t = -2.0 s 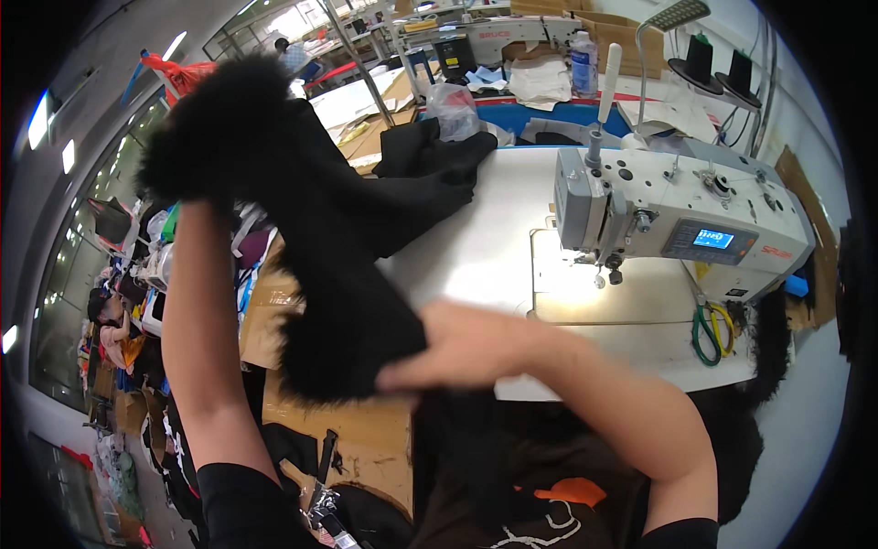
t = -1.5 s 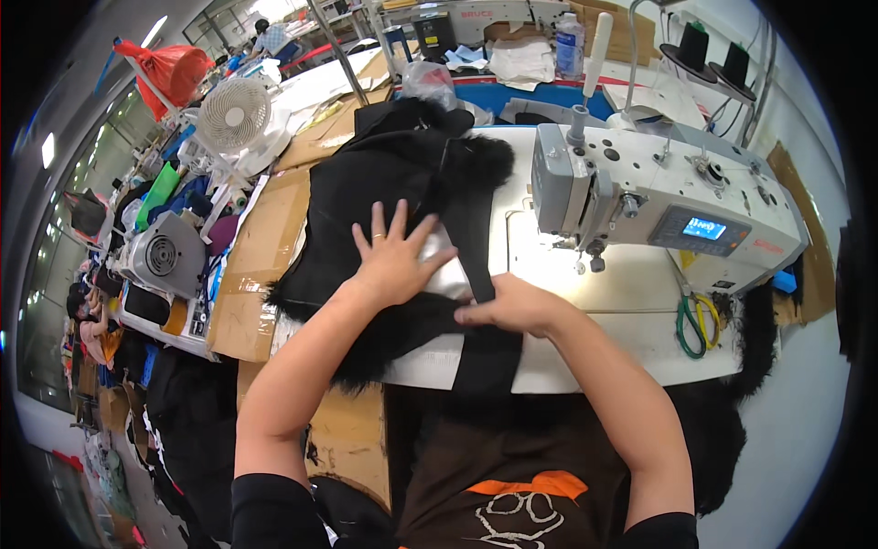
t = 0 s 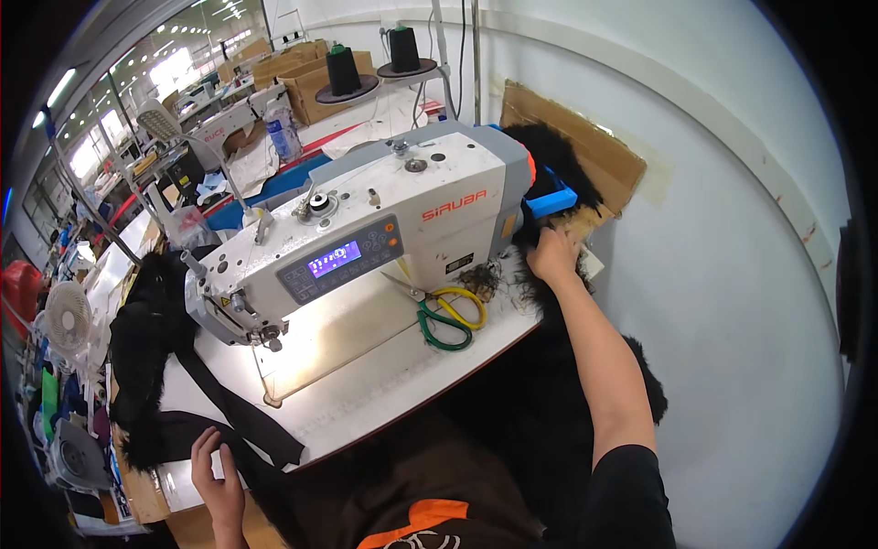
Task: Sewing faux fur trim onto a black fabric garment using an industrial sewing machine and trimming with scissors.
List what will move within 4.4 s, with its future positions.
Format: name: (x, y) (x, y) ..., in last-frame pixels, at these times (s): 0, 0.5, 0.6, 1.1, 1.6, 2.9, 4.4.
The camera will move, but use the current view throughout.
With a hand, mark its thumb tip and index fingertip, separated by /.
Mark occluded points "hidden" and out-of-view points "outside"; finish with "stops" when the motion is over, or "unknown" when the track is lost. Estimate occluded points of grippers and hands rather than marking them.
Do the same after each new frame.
black faux fur strip: (551, 274) (561, 246) (579, 244) (596, 220) (415, 430) (382, 471) (396, 474)
left hand: (220, 447)/(216, 435) (228, 457)/(225, 445) (231, 456)/(229, 445) (324, 474)/(328, 456) (400, 434)/(422, 433) (378, 471)/(416, 488) (381, 470)/(401, 508)
right hand: (525, 250)/(543, 237) (559, 192)/(570, 186) (570, 182)/(578, 182) (589, 229)/(583, 270) (408, 483)/(414, 491) (390, 461)/(380, 451) (395, 467)/(381, 445)

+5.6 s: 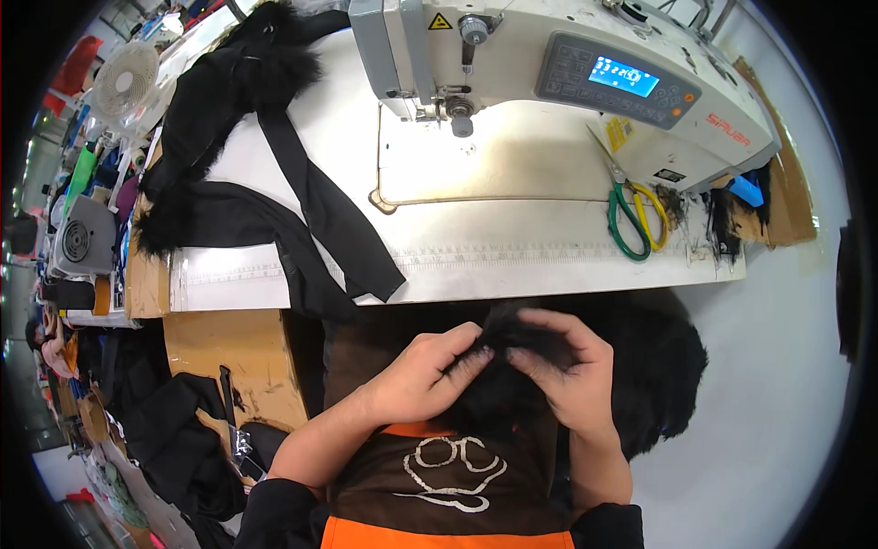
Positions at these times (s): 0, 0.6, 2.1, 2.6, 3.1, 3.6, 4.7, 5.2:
black faux fur strip: (508, 360) (494, 370) (490, 356) (488, 332) (495, 327) (496, 312) (513, 301) (490, 289)
left hand: (489, 358)/(477, 356) (485, 359)/(484, 361) (474, 341)/(476, 327) (449, 324)/(473, 298) (462, 322)/(488, 286) (459, 313)/(486, 277) (491, 295)/(512, 263) (427, 307)/(445, 269)
right hand: (511, 354)/(519, 315) (499, 359)/(505, 343) (491, 345)/(490, 332) (501, 310)/(507, 300) (502, 337)/(509, 313) (478, 333)/(505, 286) (508, 327)/(531, 274) (536, 317)/(546, 265)

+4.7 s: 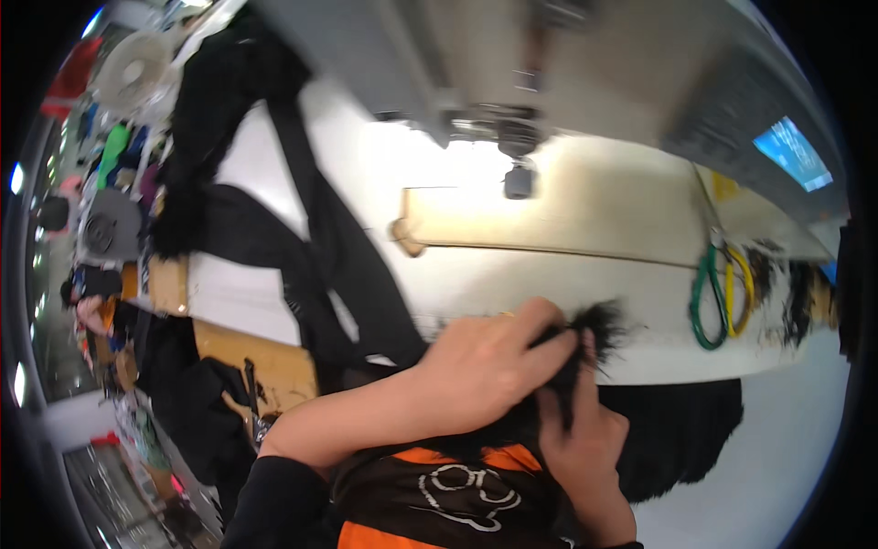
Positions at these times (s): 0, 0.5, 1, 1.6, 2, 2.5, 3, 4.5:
black faux fur strip: (556, 371) (536, 353) (464, 360) (441, 353) (438, 342) (435, 341) (435, 325) (516, 214)
green and yellow scissors: (719, 274) (719, 274) (719, 274) (719, 274) (719, 274) (719, 274) (719, 274) (661, 366)
left hand: (531, 364)/(564, 331) (454, 371)/(480, 331) (353, 367)/(366, 334) (320, 359)/(327, 327) (306, 348)/(320, 313) (309, 349)/(315, 314) (313, 330)/(301, 318) (494, 222)/(492, 211)
right hand: (545, 390)/(585, 336) (579, 382)/(604, 329) (590, 387)/(615, 337) (599, 387)/(623, 340) (605, 390)/(630, 344) (604, 390)/(628, 352) (619, 368)/(621, 363) (648, 375)/(653, 328)

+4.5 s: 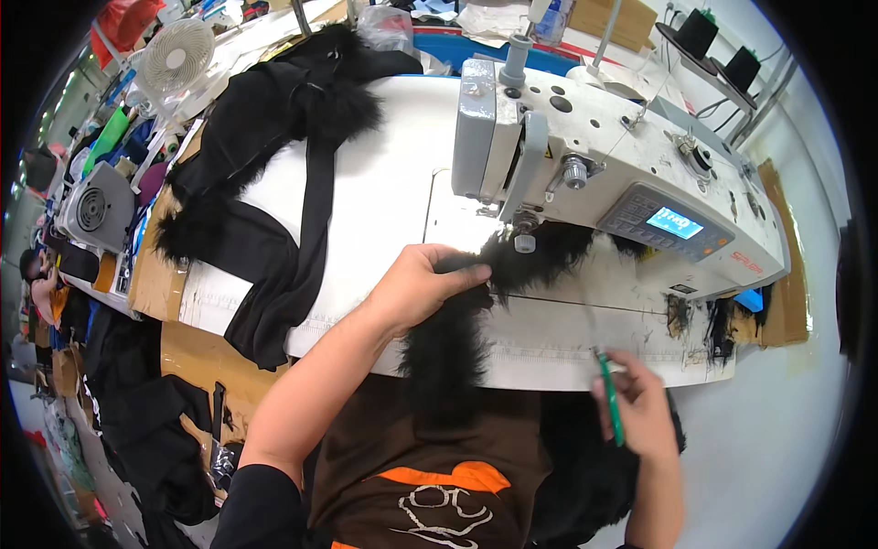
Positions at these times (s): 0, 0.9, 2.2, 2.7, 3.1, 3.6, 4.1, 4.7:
black faux fur strip: (501, 272) (508, 268) (558, 252) stops
black faux fur strip: hidden hidden (522, 388) (585, 358) (580, 337) (556, 326) (536, 325) (535, 322)
short black faux fur piece: hidden hidden hidden hidden (661, 321) (684, 340) (734, 328) (721, 328)
green and yellow scissors: (606, 377) (537, 345) (580, 370) (671, 362) (692, 349) (735, 372) (773, 342) (781, 329)
left hand: (486, 275)/(481, 269) (489, 275)/(478, 273) (533, 354)/(521, 363) (582, 357)/(567, 374) (526, 336)/(506, 353) (489, 297)/(477, 324) (456, 312)/(455, 314) (459, 308)/(457, 306)
right hand: (596, 388)/(597, 356) (512, 342)/(514, 357) (537, 371)/(558, 337) (643, 340)/(662, 313) (675, 327)/(690, 311) (724, 348)/(736, 341) (764, 317)/(773, 315) (770, 305)/(777, 307)

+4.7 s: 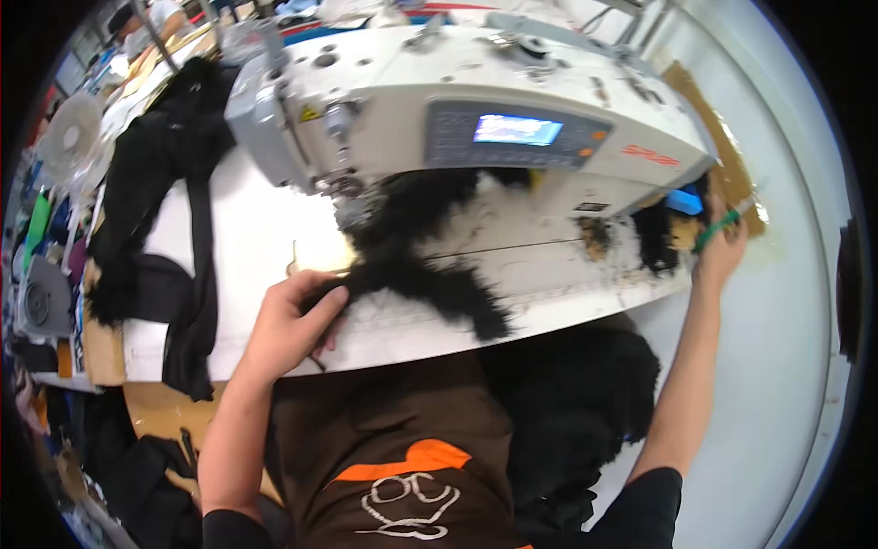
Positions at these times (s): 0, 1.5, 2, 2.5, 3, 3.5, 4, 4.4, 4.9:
black faux fur strip: (425, 284) (349, 356) (350, 353) (355, 363) (403, 348) (418, 346) (421, 345) (411, 335) (349, 344)
green and yellow scissors: (727, 220) (400, 393) (407, 390) (431, 386) (441, 384) (456, 373) (456, 375) (462, 382) (471, 374)
left hand: (340, 293)/(342, 292) (239, 388)/(234, 384) (245, 382)/(239, 379) (258, 381)/(252, 378) (390, 365)/(397, 333) (407, 345)/(421, 324) (408, 344)/(419, 321) (353, 371)/(349, 357) (246, 371)/(244, 356)
right hand: (707, 198)/(716, 200) (410, 396)/(403, 375) (422, 387)/(414, 365) (445, 385)/(419, 364) (439, 389)/(432, 374) (447, 385)/(445, 367) (450, 379)/(446, 363) (475, 389)/(463, 355) (481, 386)/(478, 349)

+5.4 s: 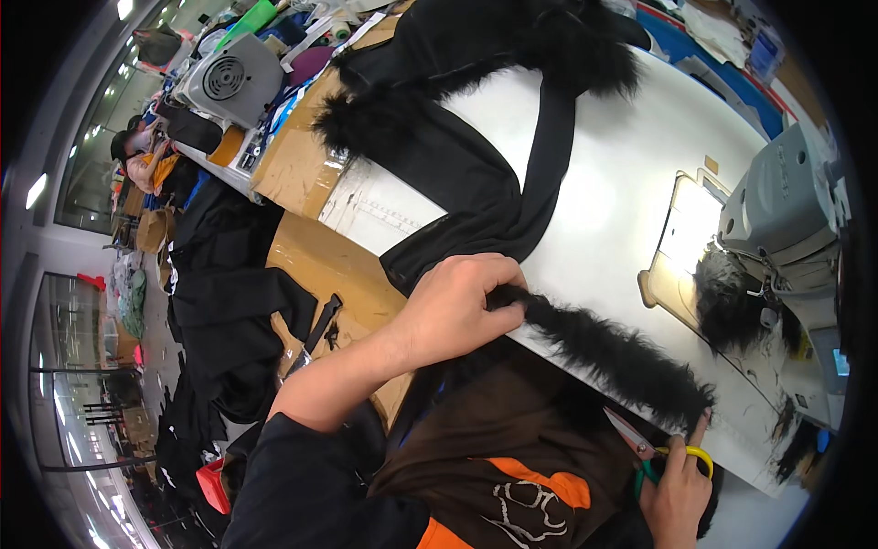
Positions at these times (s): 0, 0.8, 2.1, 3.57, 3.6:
black faux fur strip: (617, 360) (717, 368) (699, 370) (699, 360) (701, 359)
green and yellow scissors: (653, 453) (762, 441) (661, 426) (750, 468) (752, 467)
left hand: (515, 310)/(513, 292) (664, 305)/(654, 300) (635, 324)/(623, 322) (633, 318)/(646, 299) (633, 317)/(647, 299)
right hand: (646, 469)/(674, 444) (751, 442)/(774, 426) (646, 436)/(638, 431) (750, 463)/(763, 463) (751, 461)/(765, 462)

